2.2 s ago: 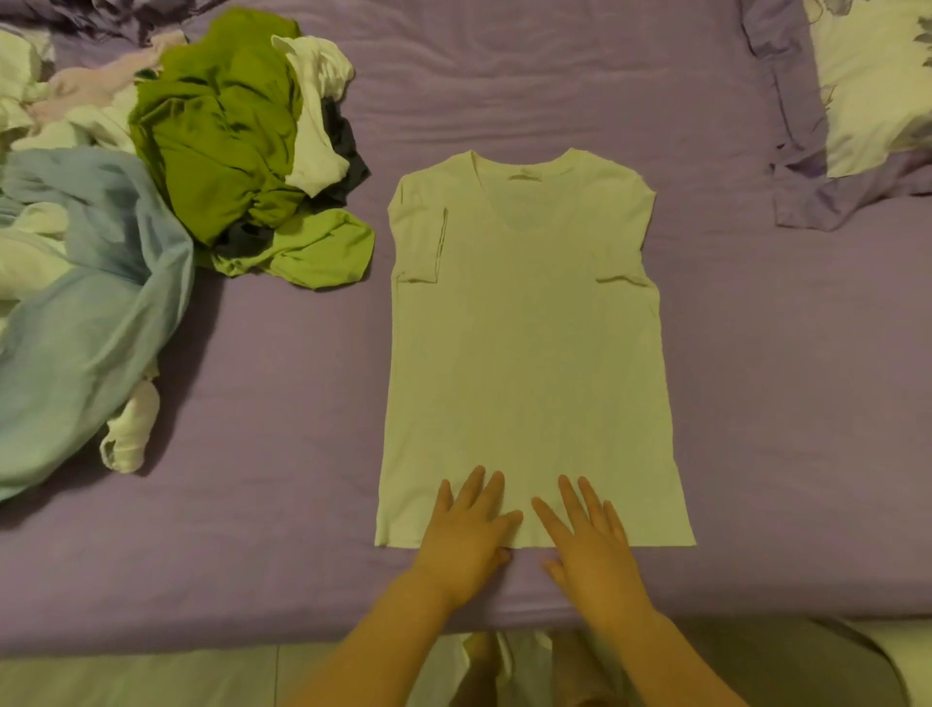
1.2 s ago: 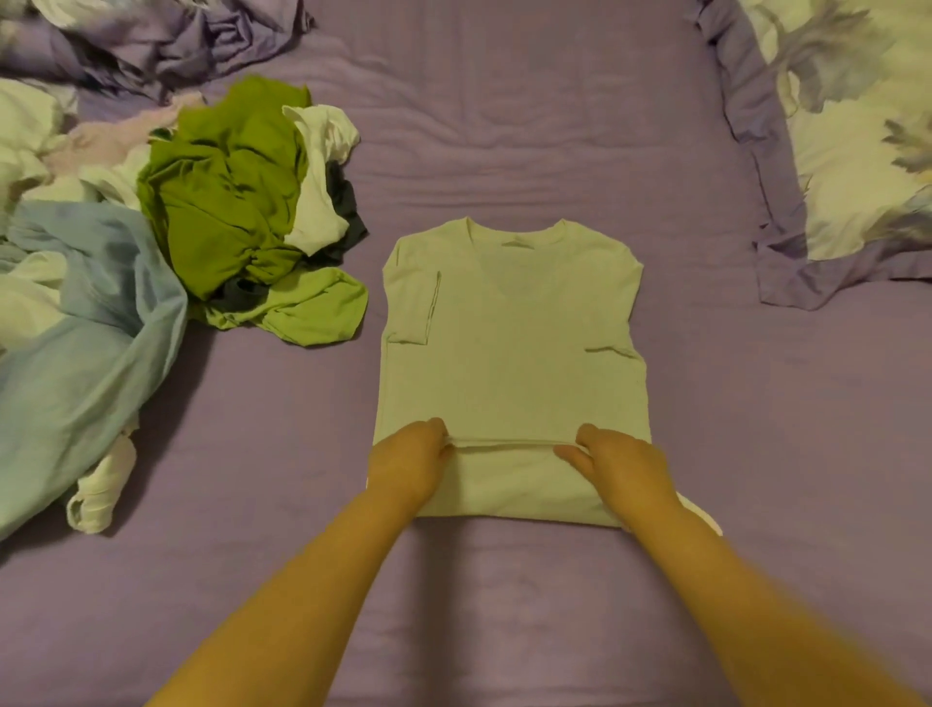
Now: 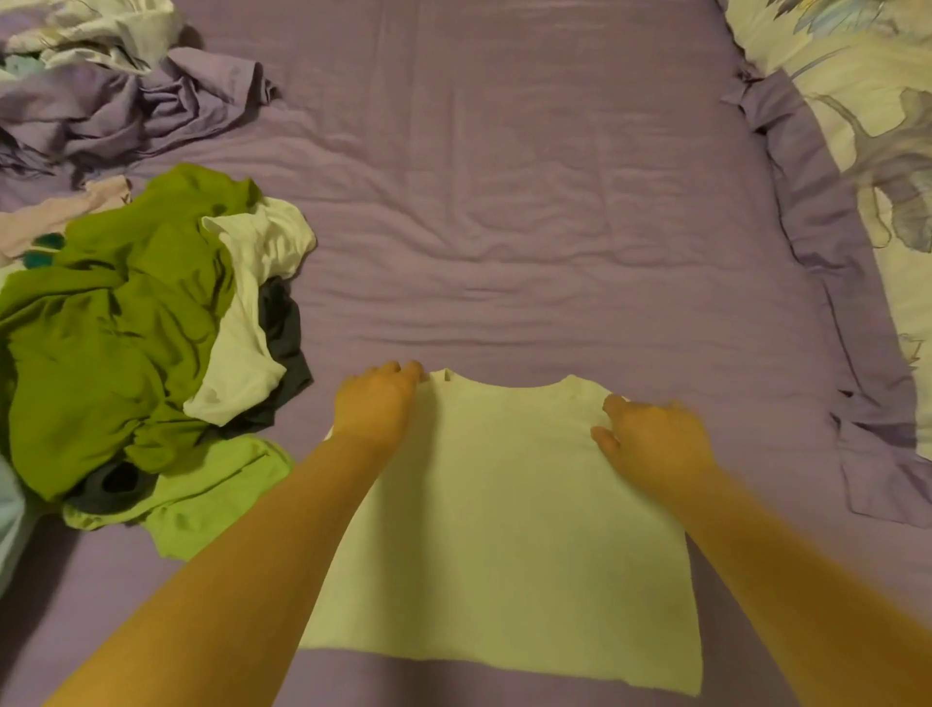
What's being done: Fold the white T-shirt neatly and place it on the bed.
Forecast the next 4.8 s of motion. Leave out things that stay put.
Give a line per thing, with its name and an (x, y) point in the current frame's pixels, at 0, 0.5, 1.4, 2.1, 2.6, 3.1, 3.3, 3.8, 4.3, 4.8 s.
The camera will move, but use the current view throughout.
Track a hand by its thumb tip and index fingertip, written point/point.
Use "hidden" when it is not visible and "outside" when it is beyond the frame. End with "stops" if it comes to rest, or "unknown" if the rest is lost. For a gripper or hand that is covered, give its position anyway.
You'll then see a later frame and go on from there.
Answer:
white T-shirt: (510, 528) (511, 513) (502, 515) (502, 515) (495, 513) (452, 513) (450, 508) (436, 508) (430, 501) (427, 499)
left hand: (397, 388)/(413, 358) (438, 413)/(449, 385) (526, 583)/(505, 514) (677, 629)/(666, 564) (653, 562)/(615, 505) (555, 526)/(487, 495) (527, 550)/(489, 513) (409, 571)/(398, 533) (322, 558)/(313, 561) (364, 480)/(342, 468)
right hand: (595, 410)/(608, 404) (585, 410)/(584, 394) (563, 570)/(575, 510) (655, 510)/(685, 444) (623, 465)/(627, 406) (522, 446)/(482, 423) (505, 467)/(467, 464) (450, 447)/(449, 422) (343, 404)/(342, 388) (445, 468)/(491, 410)

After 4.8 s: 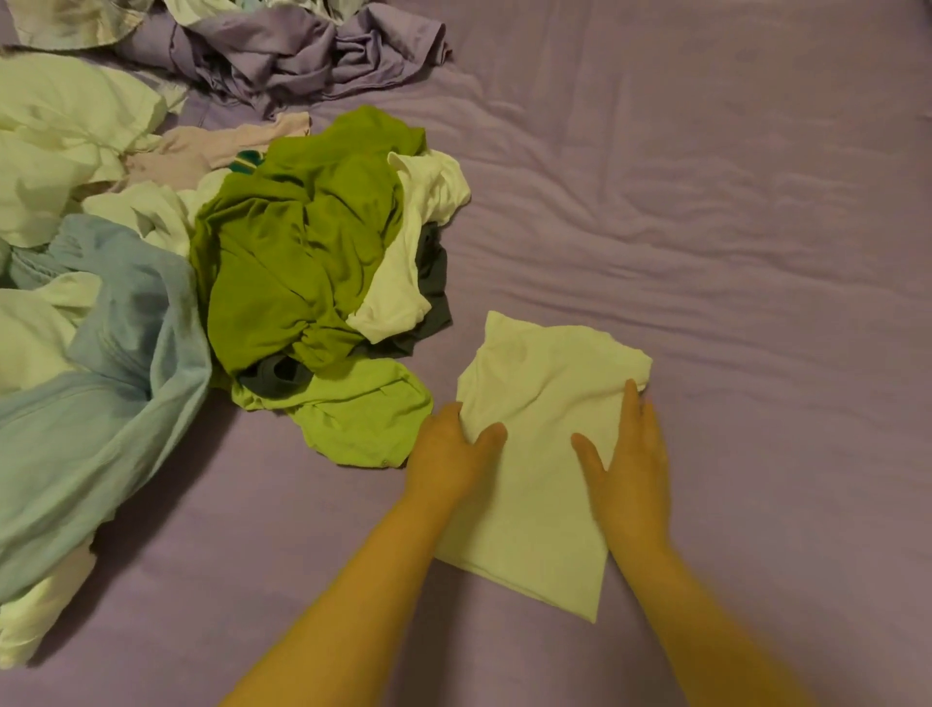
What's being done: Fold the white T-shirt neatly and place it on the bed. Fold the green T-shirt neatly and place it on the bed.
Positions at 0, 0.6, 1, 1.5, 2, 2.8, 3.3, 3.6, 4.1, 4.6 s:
white T-shirt: (539, 459) (658, 468) (844, 418) (801, 424) (839, 414) stops
olive green T-shirt: (299, 245) (299, 245) (299, 245) (299, 245) (299, 245) (299, 245) (319, 240) (290, 226) (224, 183) hidden
left hand: (497, 421)/(470, 409) (663, 430)/(633, 343) (863, 425)/(826, 316) (806, 489)/(794, 411) (683, 537)/(662, 492) (280, 464)/(285, 454) (294, 289)/(308, 270) (299, 267)/(292, 275) unknown
right hand: (577, 428)/(634, 382) (747, 433)/(764, 378) outside outside/(924, 469) (776, 552)/(771, 504) (366, 450)/(388, 421) (345, 345)/(357, 335) (352, 342)/(367, 309) (221, 87)/(198, 93) unknown

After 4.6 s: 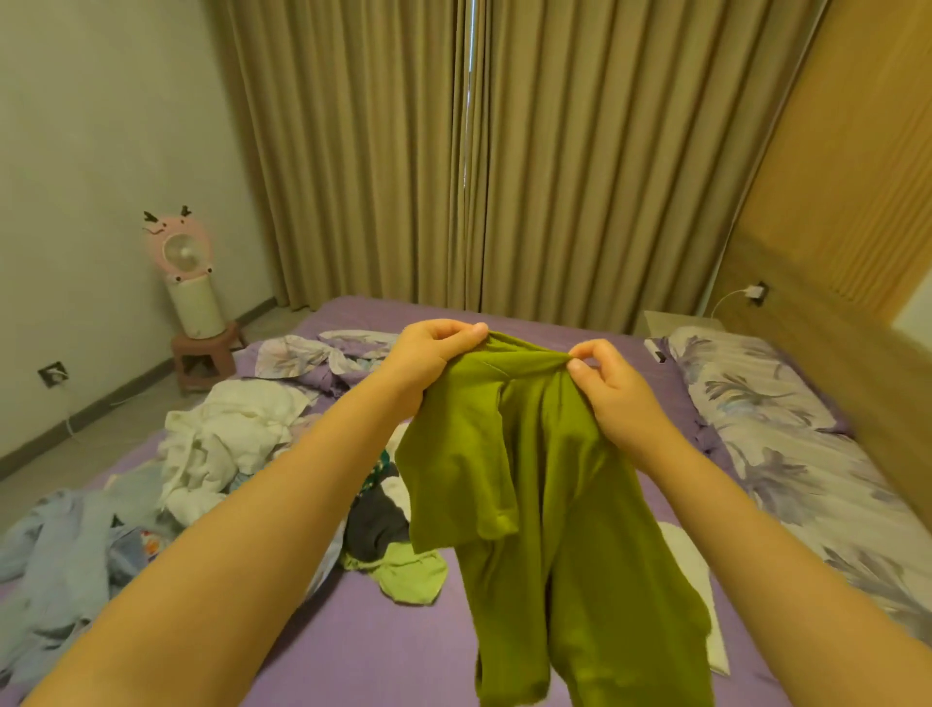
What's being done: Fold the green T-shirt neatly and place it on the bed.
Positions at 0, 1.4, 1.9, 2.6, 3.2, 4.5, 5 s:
olive green T-shirt: (550, 518) (464, 496) (439, 500) (467, 516) (503, 518) (542, 523) (533, 525)
left hand: (488, 329)/(492, 342) (386, 361)/(396, 373) (447, 329)/(442, 340) (462, 311)/(462, 333) (428, 448)/(440, 458) (468, 336)/(482, 320) (451, 324)/(466, 332)
right hand: (568, 358)/(562, 364) (543, 336)/(534, 316) (459, 333)/(447, 304) (464, 390)/(457, 341) (591, 297)/(583, 322) (682, 371)/(677, 366) (710, 355)/(703, 359)

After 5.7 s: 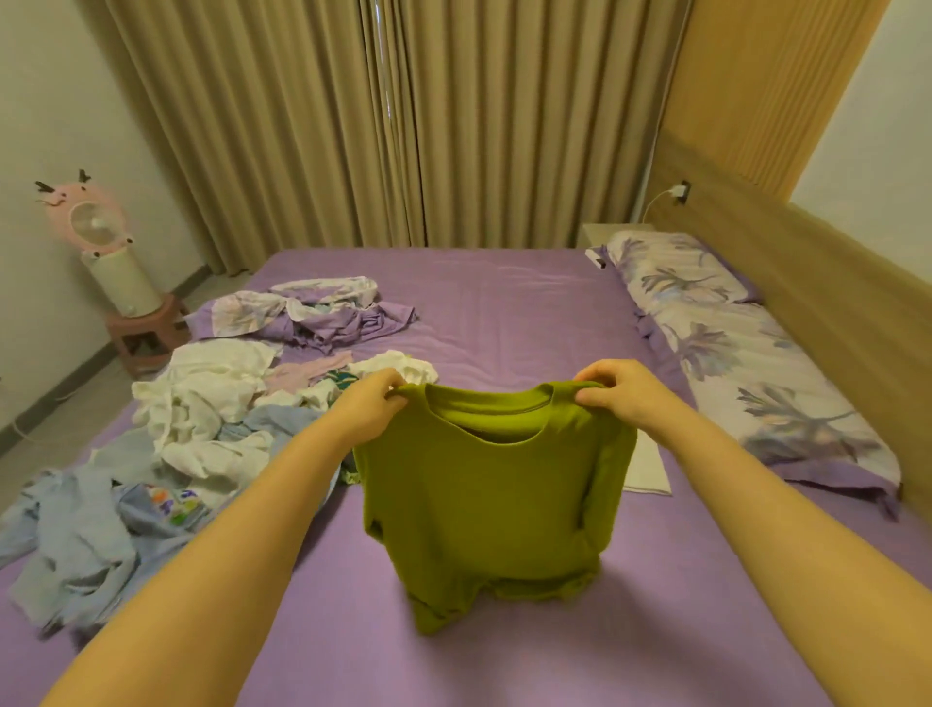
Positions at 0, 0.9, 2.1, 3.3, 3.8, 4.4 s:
olive green T-shirt: (492, 496) (423, 665) (493, 559) (499, 558) (523, 545) (518, 543)
left hand: (404, 396)/(402, 397) (359, 352)/(358, 349) (456, 462)/(445, 473) (554, 485)/(563, 474) (559, 462)/(559, 460) (596, 519)/(599, 498)
right hand: (574, 397)/(569, 387) (656, 381)/(670, 389) (546, 474)/(546, 478) (578, 540)/(583, 539) (617, 495)/(621, 505) (639, 530)/(643, 527)

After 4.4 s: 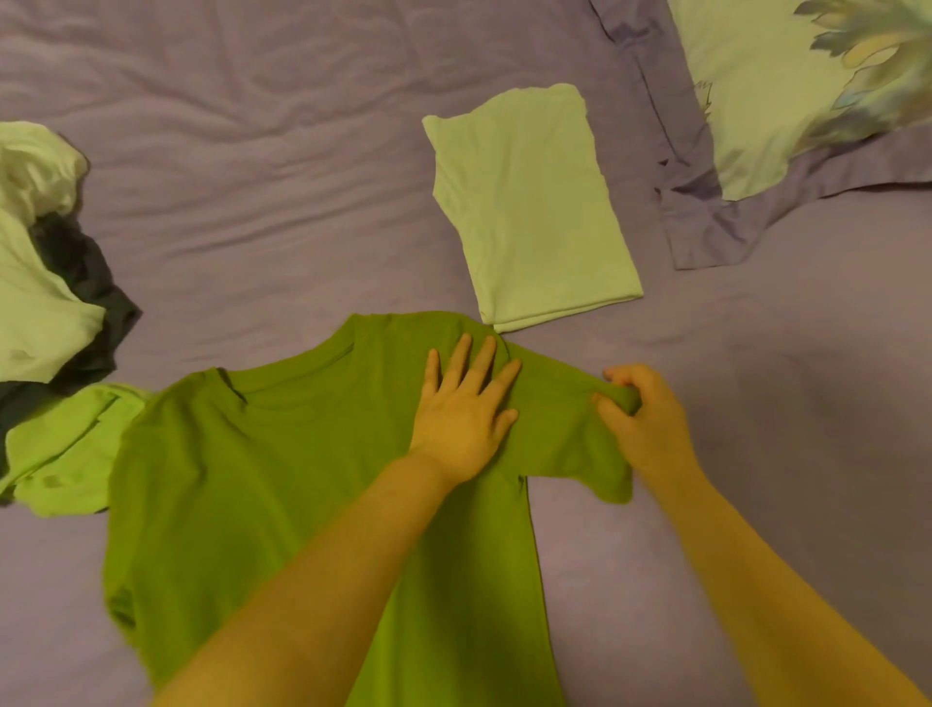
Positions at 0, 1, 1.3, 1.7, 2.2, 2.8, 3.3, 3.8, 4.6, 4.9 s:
olive green T-shirt: (371, 532) (358, 554) (358, 554) (358, 554) (327, 551) (321, 560) (365, 542) (279, 600) (304, 586) (341, 553)
left hand: (516, 403)/(515, 353) (434, 479)/(411, 426) (317, 513)/(299, 473) (115, 464)/(97, 421) (135, 457)/(97, 463) (43, 533)/(56, 522) (106, 573)/(119, 543) outside outside outside
right hand: (597, 401)/(605, 396) (483, 471)/(478, 433) (363, 488)/(378, 447) (216, 501)/(227, 441) (138, 412)/(148, 399) (124, 414)/(100, 396) (160, 532)/(153, 498) outside outside (112, 475)/(92, 434)

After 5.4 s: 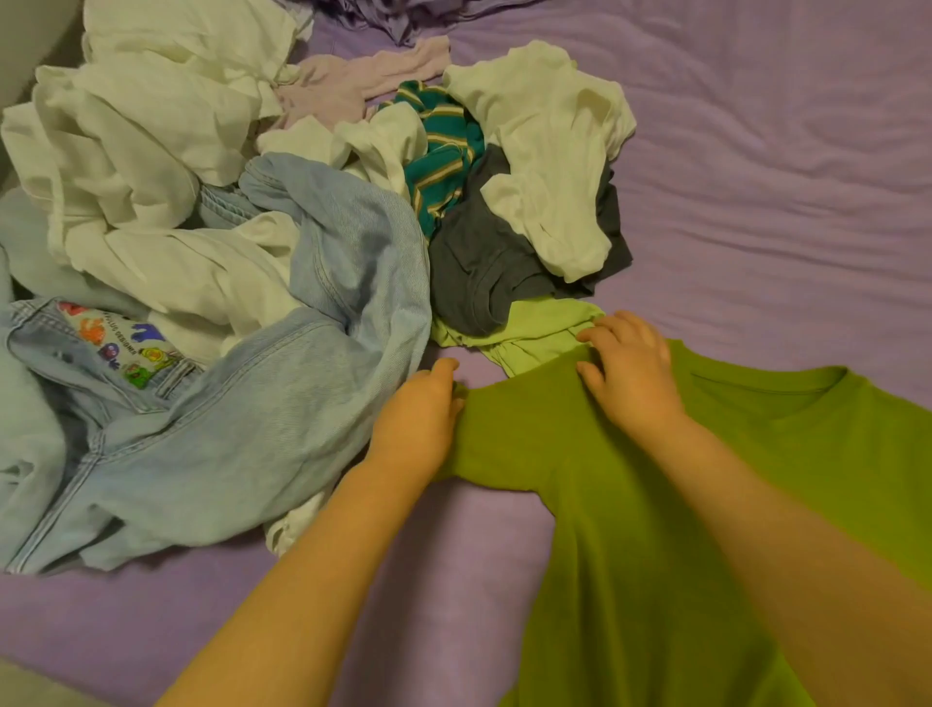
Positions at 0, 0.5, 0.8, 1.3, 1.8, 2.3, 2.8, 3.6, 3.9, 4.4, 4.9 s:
olive green T-shirt: (728, 547) (734, 556) (728, 558) (719, 552) (714, 586) (714, 586) (713, 599) (725, 652) (727, 681) outside outside
left hand: (456, 389)/(451, 353) (464, 444)/(430, 369) (442, 454)/(412, 389) (454, 424)/(454, 397) (587, 596)/(597, 540) outside/(566, 623) outside outside outside outside outside
right hand: (583, 362)/(584, 337) (540, 485)/(549, 452) (533, 477)/(539, 425) (507, 471)/(526, 407) (616, 594)/(634, 543) outside/(781, 658) outside/(603, 680) outside outside outside outside

